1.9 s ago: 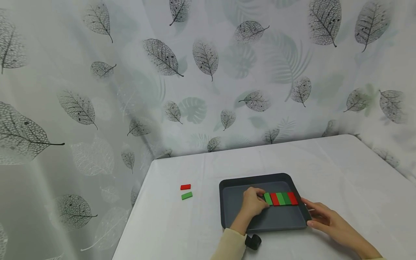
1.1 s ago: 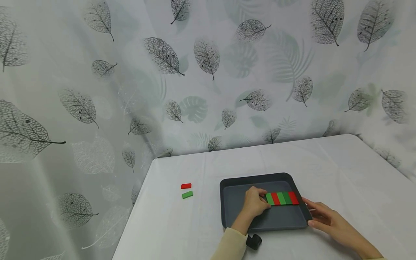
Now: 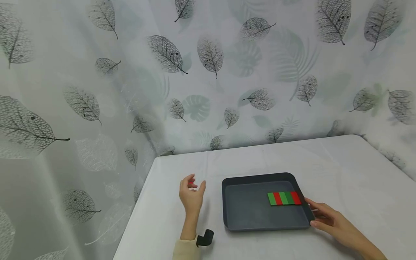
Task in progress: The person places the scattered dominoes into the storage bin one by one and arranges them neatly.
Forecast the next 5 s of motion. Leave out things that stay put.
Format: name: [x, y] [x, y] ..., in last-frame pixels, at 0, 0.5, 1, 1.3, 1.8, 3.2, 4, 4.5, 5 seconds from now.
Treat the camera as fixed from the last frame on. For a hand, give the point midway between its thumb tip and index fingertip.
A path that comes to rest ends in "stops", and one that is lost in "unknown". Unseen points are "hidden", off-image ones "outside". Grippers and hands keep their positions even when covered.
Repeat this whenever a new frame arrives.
green domino: [189, 193] [189, 193] [189, 193] [189, 193] [188, 192] [249, 178] [264, 194] [265, 198] [266, 199]
left hand: [202, 179] [189, 193] [189, 194] [190, 195] [189, 194] [250, 178] [264, 195] [266, 199] [267, 200]

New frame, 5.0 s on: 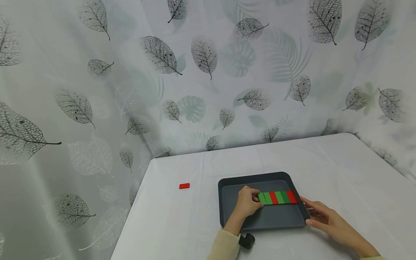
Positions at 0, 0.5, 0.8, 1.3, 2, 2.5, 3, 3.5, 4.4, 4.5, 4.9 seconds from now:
red domino: [185, 186] [185, 186] [185, 186] [185, 186] [185, 186] [184, 185] [184, 186] [182, 185] [212, 173] [219, 175] [240, 183]
left hand: [263, 199] [263, 198] [263, 198] [230, 170] [184, 182] [185, 186] [185, 187] [183, 187] [213, 174] [220, 175] [241, 184]

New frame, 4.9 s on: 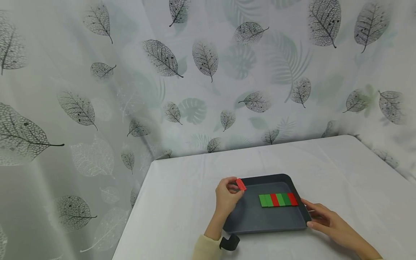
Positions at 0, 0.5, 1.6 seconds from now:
red domino: [241, 185] [252, 194] [258, 201]
left hand: [242, 185] [254, 195] [258, 202]

